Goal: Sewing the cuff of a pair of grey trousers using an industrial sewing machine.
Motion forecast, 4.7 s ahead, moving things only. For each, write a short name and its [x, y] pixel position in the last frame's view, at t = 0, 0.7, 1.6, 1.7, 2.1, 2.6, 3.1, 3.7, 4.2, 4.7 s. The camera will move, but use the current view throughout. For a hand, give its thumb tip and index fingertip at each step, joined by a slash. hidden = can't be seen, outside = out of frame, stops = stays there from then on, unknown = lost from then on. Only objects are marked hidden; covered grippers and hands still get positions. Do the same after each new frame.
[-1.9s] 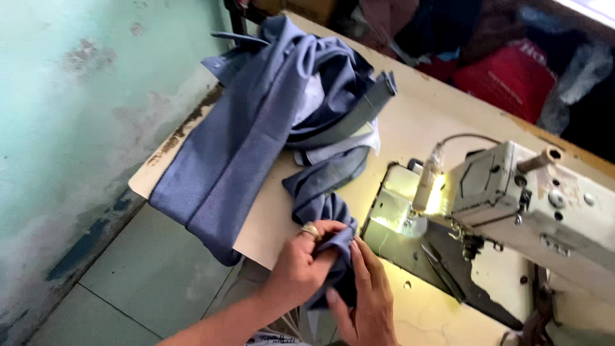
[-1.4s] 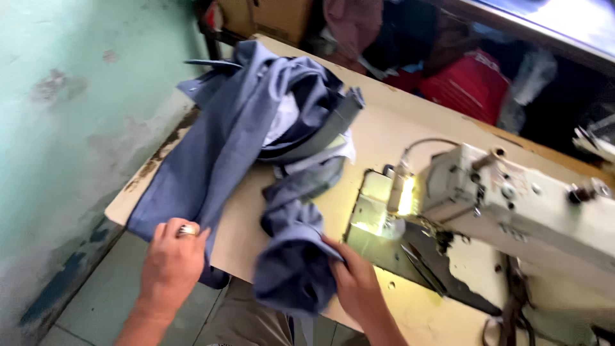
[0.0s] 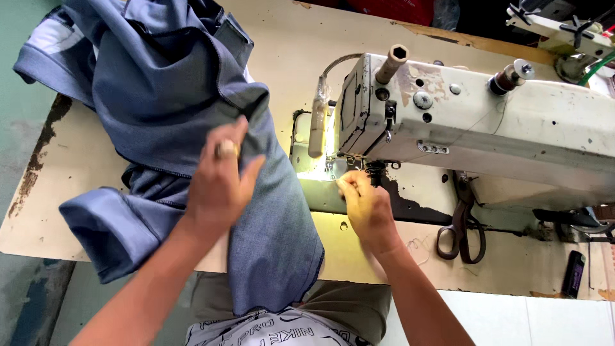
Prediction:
grey-blue trousers: [183, 130] [172, 134] [183, 143] [183, 143] [177, 143] [175, 141] [175, 140] [165, 136] [165, 144] [170, 145]
left hand: [265, 158]/[245, 122] [295, 218]/[300, 189] [371, 290]/[367, 241] [364, 334]/[371, 316] [289, 203]/[294, 173] [282, 183]/[278, 154] [326, 229]/[324, 206] [215, 203]/[225, 186] [276, 240]/[276, 240] [308, 207]/[292, 203]
right hand: [340, 184]/[339, 183] [390, 146]/[382, 141] [447, 282]/[445, 275] [398, 263]/[403, 242] [353, 228]/[349, 216] [339, 227]/[345, 237] [341, 226]/[357, 202] [414, 239]/[410, 230] [339, 223]/[339, 212] [326, 211]/[323, 201]

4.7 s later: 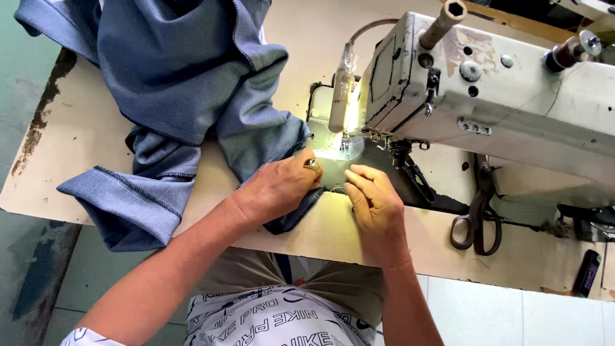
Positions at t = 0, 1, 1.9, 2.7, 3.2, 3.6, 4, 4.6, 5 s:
grey-blue trousers: [187, 106] [188, 104] [184, 106] [185, 106] [180, 95] [182, 98] [183, 103] [183, 111] [188, 111]
black thread snips: [419, 181] [413, 178] [352, 177] [379, 167] [432, 181] stops
left hand: [326, 182]/[309, 177] [329, 182]/[330, 177] [327, 180]/[329, 180] [325, 193]/[328, 192] [296, 178]/[296, 177] [297, 178]/[293, 181] [290, 183]/[296, 156] [287, 223]/[275, 228] [259, 186]/[247, 189]
right hand: [345, 188]/[343, 177] [415, 179]/[403, 183] [348, 180]/[346, 189] [368, 177]/[370, 177] [325, 192]/[334, 167] [306, 176]/[301, 190] [303, 230]/[313, 200] [304, 237]/[308, 252] [312, 230]/[327, 226]

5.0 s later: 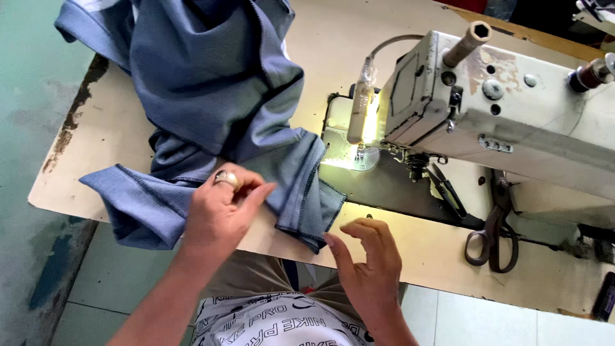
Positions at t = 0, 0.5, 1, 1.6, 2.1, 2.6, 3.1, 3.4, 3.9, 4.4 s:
left hand: [275, 190]/[264, 193] [311, 233]/[295, 219] [276, 207]/[290, 213] [334, 301]/[333, 304] [339, 259]/[319, 244] [311, 220]/[291, 253] [301, 220]/[295, 193] [307, 221]/[292, 193] [305, 224]/[285, 192] [306, 220]/[295, 201]
right hand: [326, 236]/[340, 233] [323, 222]/[319, 218] [373, 228]/[368, 212] [354, 232]/[344, 206] [336, 236]/[339, 218] [335, 248]/[338, 232] [332, 242]/[327, 228] [322, 249]/[319, 231] [317, 250]/[308, 230] [316, 252]/[305, 238]

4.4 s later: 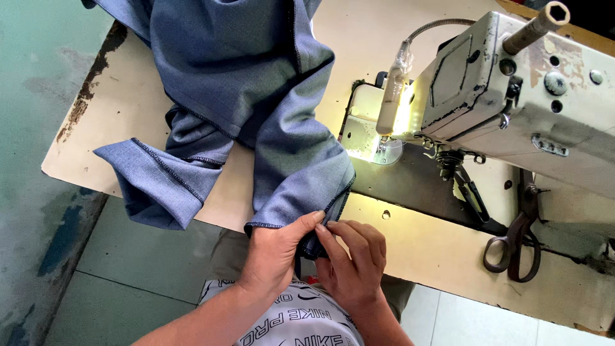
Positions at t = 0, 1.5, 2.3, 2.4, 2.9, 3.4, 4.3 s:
grey-blue trousers: [231, 106] [235, 88] [228, 80] [227, 80] [230, 88] [232, 88] [240, 100]
left hand: [322, 212]/[311, 191] [330, 233]/[310, 199] [313, 206]/[312, 178] [312, 207]/[311, 179] [311, 215]/[298, 201] [312, 211]/[306, 186] [332, 225]/[315, 187]
right hand: [331, 246]/[320, 231] [339, 219]/[346, 216] [330, 199]/[332, 205] [327, 202]/[334, 212] [325, 218]/[313, 201] [338, 204]/[335, 213] [334, 203]/[341, 211]

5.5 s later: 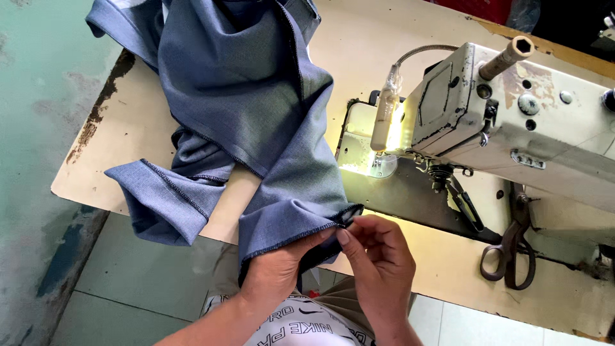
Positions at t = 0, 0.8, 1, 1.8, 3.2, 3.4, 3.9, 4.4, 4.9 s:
left hand: [331, 228]/[321, 211] [332, 220]/[312, 197] [335, 226]/[306, 194] [342, 219]/[339, 210] [304, 198]/[321, 172] [284, 221]/[286, 212] [296, 226]/[285, 228] [337, 218]/[348, 213] [342, 213]/[353, 211]
right hand: [341, 235]/[354, 223] [344, 233]/[359, 220] [342, 234]/[360, 222] [382, 233]/[372, 207] [383, 218]/[376, 199] [407, 208]/[396, 196] [384, 213]/[373, 198] [376, 230]/[366, 214] [368, 229]/[358, 218]

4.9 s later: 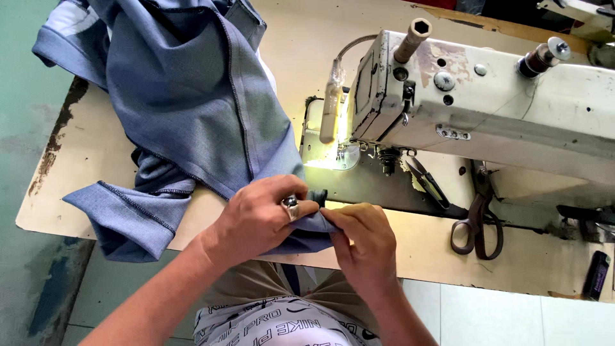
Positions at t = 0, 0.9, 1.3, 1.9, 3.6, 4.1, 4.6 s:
grey-blue trousers: [192, 130] [190, 126] [188, 127] [190, 108] [195, 120] [193, 123] [192, 124]
left hand: [306, 210]/[316, 207] [311, 226]/[308, 214] [314, 207]/[301, 203] [308, 188]/[303, 170] [359, 220]/[350, 209] [346, 207]/[329, 178] [341, 202]/[337, 164]
right hand: [334, 222]/[323, 213] [328, 210]/[323, 205] [332, 199]/[329, 196] [317, 220]/[315, 219] [388, 178]/[372, 164] [340, 192]/[339, 165] [346, 186]/[352, 155]

